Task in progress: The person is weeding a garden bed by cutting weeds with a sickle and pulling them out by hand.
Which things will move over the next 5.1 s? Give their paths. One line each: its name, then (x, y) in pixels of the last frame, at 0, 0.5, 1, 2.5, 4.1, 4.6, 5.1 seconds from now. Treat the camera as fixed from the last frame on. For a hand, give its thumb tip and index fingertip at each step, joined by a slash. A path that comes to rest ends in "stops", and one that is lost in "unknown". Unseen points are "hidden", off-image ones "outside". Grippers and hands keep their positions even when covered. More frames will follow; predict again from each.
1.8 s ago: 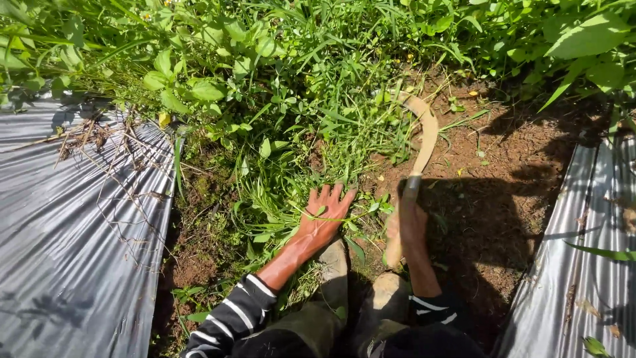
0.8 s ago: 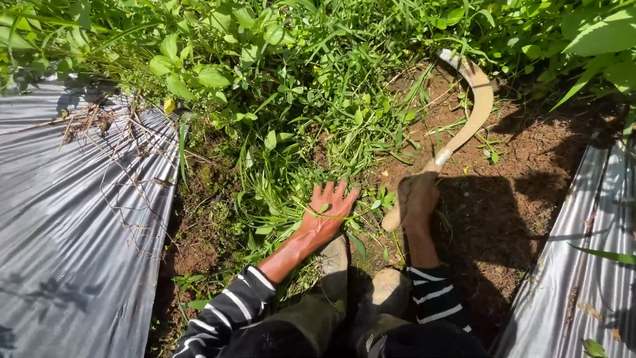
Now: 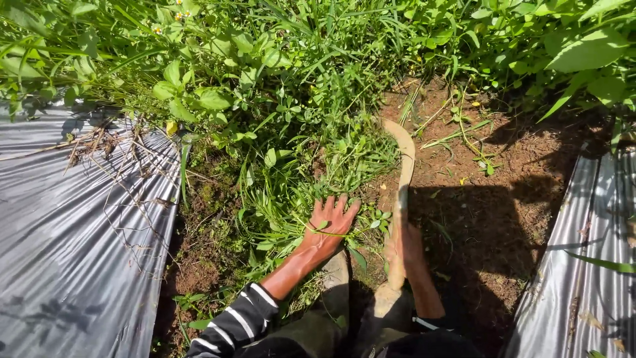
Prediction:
curved sickle with wooden handle: (403, 187) (448, 189) (402, 210) (378, 232) (425, 178) (409, 185) (450, 163)
bunch of cut green weeds: (296, 214) (298, 216) (297, 214) (303, 193) (291, 200) (304, 199) (298, 197)
left hand: (333, 203)/(365, 198) (329, 199)/(362, 194) (357, 216)/(360, 206) (365, 207)/(397, 197) (343, 195)/(342, 184) (347, 198)/(344, 181) (336, 190)/(340, 184)
right hand: (407, 211)/(392, 226) (425, 207)/(408, 224) (408, 239)/(408, 255) (378, 253)/(384, 273) (396, 218)/(400, 226) (408, 220)/(412, 230) (412, 205)/(413, 213)

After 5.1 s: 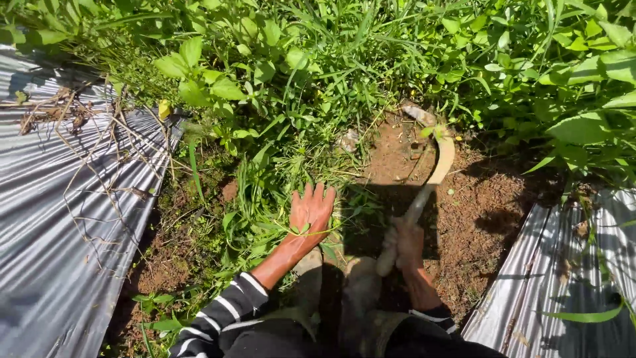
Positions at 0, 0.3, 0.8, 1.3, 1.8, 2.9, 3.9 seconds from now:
curved sickle with wooden handle: (427, 191) (409, 192) (378, 207) (431, 198) (413, 203) (412, 218) (407, 226)
left hand: (325, 203)/(331, 198) (323, 208)/(334, 197) (320, 208)/(331, 194) (322, 214)/(332, 194) (321, 216)/(331, 193) (320, 213)/(333, 196) (323, 227)/(332, 195)
right hand: (388, 223)/(387, 231) (386, 221)/(389, 231) (379, 238)/(385, 247) (394, 228)/(395, 236) (395, 234)/(397, 243) (396, 252)/(398, 259) (394, 259)/(399, 268)

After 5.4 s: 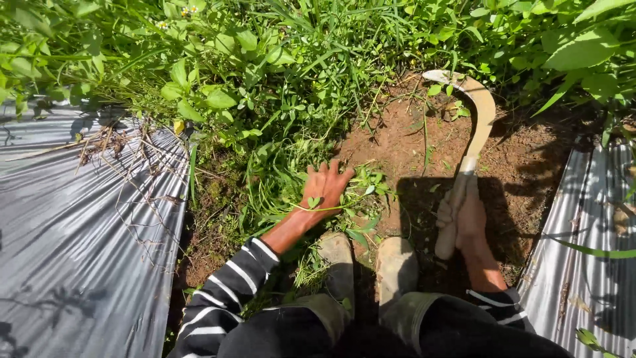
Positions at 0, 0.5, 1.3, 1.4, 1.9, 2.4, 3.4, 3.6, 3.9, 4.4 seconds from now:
curved sickle with wooden handle: (470, 161) (431, 159) (414, 161) (432, 154) (421, 147) (390, 164) (400, 152) (392, 153) (389, 153) (420, 131)
left hand: (333, 181)/(345, 176) (326, 202)/(335, 178) (327, 200)/(337, 179) (328, 199)/(339, 179) (334, 195)/(339, 177) stops
right hand: (474, 176)/(451, 198) (434, 176)/(419, 198) (403, 185)/(397, 215) (401, 186)/(395, 215) (424, 159)/(411, 187) (400, 169)/(395, 198) (405, 167)/(397, 195) (403, 162)/(397, 192) (400, 161)/(393, 192) (401, 161)/(394, 178)

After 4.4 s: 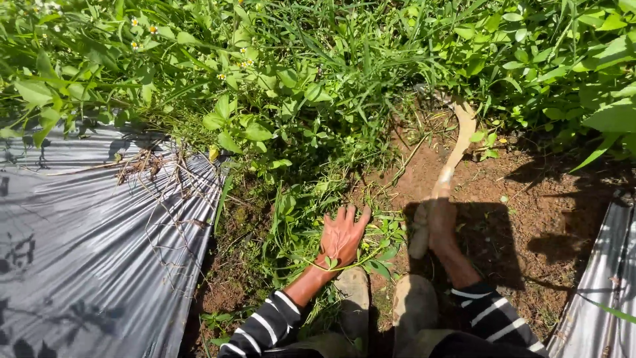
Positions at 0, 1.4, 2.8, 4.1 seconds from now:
curved sickle with wooden handle: (448, 171) (416, 188) (415, 184) (434, 211)
left hand: (355, 230)/(367, 211) (365, 226)/(364, 214) (357, 229)/(365, 215) (367, 209)/(367, 186)
right hand: (427, 199)/(419, 215) (421, 209)/(421, 229) (423, 203)/(421, 221) (441, 243)/(440, 262)

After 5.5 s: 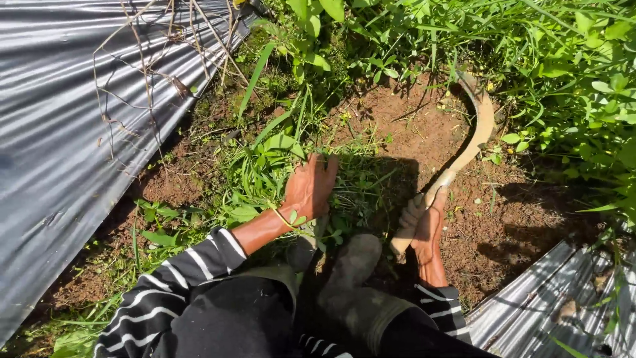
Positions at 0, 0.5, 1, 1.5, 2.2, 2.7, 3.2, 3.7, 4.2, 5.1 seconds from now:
curved sickle with wooden handle: (448, 175) (386, 186) (424, 181) (402, 197) (407, 212) (414, 226) (396, 239) (470, 238) (504, 239) (526, 218)
bunch of cut green weeds: (293, 181) (284, 185) (289, 196) (291, 193) (291, 188) (290, 186) (304, 175) (288, 176) (295, 169) (295, 169)
left hand: (319, 181)/(331, 163) (313, 183)/(315, 161) (325, 135)/(324, 118) (326, 187)/(333, 177) (340, 211)/(346, 204) (339, 219)/(358, 200) (349, 222)/(395, 187) (336, 202)/(348, 176) (399, 215)/(409, 209) (427, 186)/(430, 180)
right hand: (425, 198)/(411, 214) (391, 199)/(390, 232) (423, 193)/(410, 222) (411, 204)/(407, 235) (421, 217)/(408, 238) (411, 248)/(401, 257) (400, 254)/(400, 282) (452, 257)/(434, 272) (490, 254)/(465, 262) (510, 234)/(482, 242)

